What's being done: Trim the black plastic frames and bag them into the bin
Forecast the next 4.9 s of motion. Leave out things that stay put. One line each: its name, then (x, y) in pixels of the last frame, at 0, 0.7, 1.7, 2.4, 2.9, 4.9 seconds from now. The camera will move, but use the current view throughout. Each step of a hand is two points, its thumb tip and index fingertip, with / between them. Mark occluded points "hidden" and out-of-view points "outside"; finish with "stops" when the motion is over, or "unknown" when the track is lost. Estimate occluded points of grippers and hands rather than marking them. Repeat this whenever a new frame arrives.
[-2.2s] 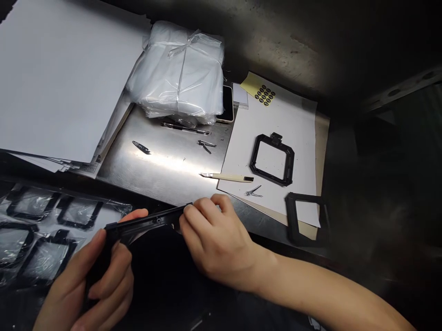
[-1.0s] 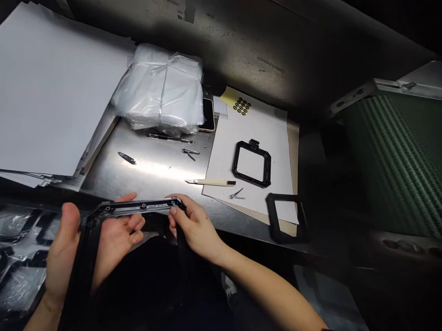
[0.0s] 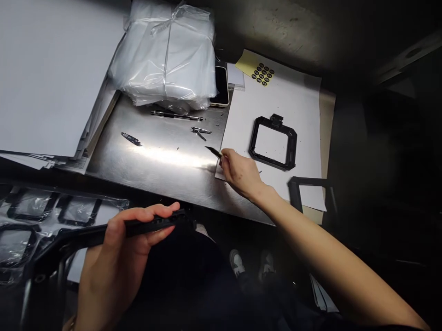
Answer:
cream-handled craft knife: (225, 160) (257, 222) (272, 246) (275, 246) (265, 238) (259, 236)
left hand: (121, 212)/(151, 218) (126, 210)/(158, 215) (122, 210)/(153, 209) (115, 212)/(156, 212) (122, 205)/(162, 213) (122, 206)/(159, 218)
right hand: (224, 158)/(217, 158) (223, 227)/(201, 212) (226, 252)/(200, 229) (237, 243)/(212, 229) (231, 247)/(224, 253) (228, 235)/(214, 239)

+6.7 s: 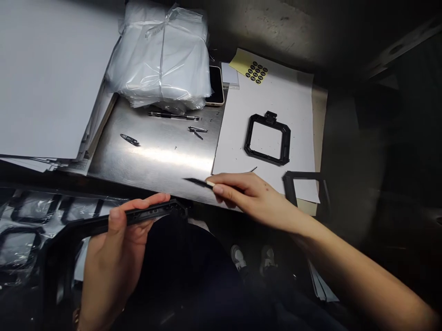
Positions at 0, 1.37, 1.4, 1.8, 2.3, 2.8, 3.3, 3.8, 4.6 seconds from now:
black plastic frame: (114, 248) (100, 245) (99, 245) (104, 245) (99, 242) (104, 243) (98, 241) (100, 240) (97, 245)
cream-handled craft knife: (224, 188) (198, 233) (199, 232) (194, 226) (227, 176) stops
left hand: (116, 203)/(149, 203) (101, 205)/(136, 201) (100, 205)/(135, 200) (108, 201)/(140, 198) (104, 195)/(139, 194) (111, 195)/(142, 193) (106, 196)/(135, 194) (108, 194)/(137, 192) (105, 197)/(133, 195)
right hand: (212, 186)/(203, 192) (193, 237)/(169, 223) (192, 237)/(169, 223) (186, 229)/(165, 219) (220, 174)/(214, 166) (165, 203)/(159, 205) (179, 204)/(173, 206) (159, 206)/(156, 208) (121, 277)/(140, 284)

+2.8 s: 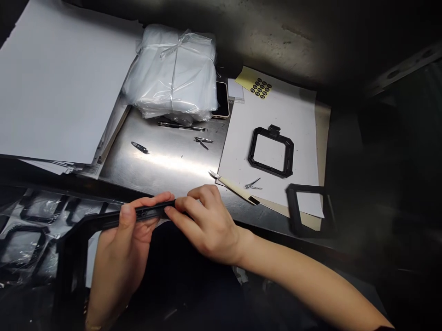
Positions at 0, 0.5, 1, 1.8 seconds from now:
left hand: (127, 200)/(155, 199) (123, 201)/(149, 200) (125, 199)/(150, 198) (121, 202)/(145, 200)
right hand: (175, 210)/(169, 211) (188, 212)/(182, 213) (170, 212)/(166, 213) (135, 277)/(151, 285)

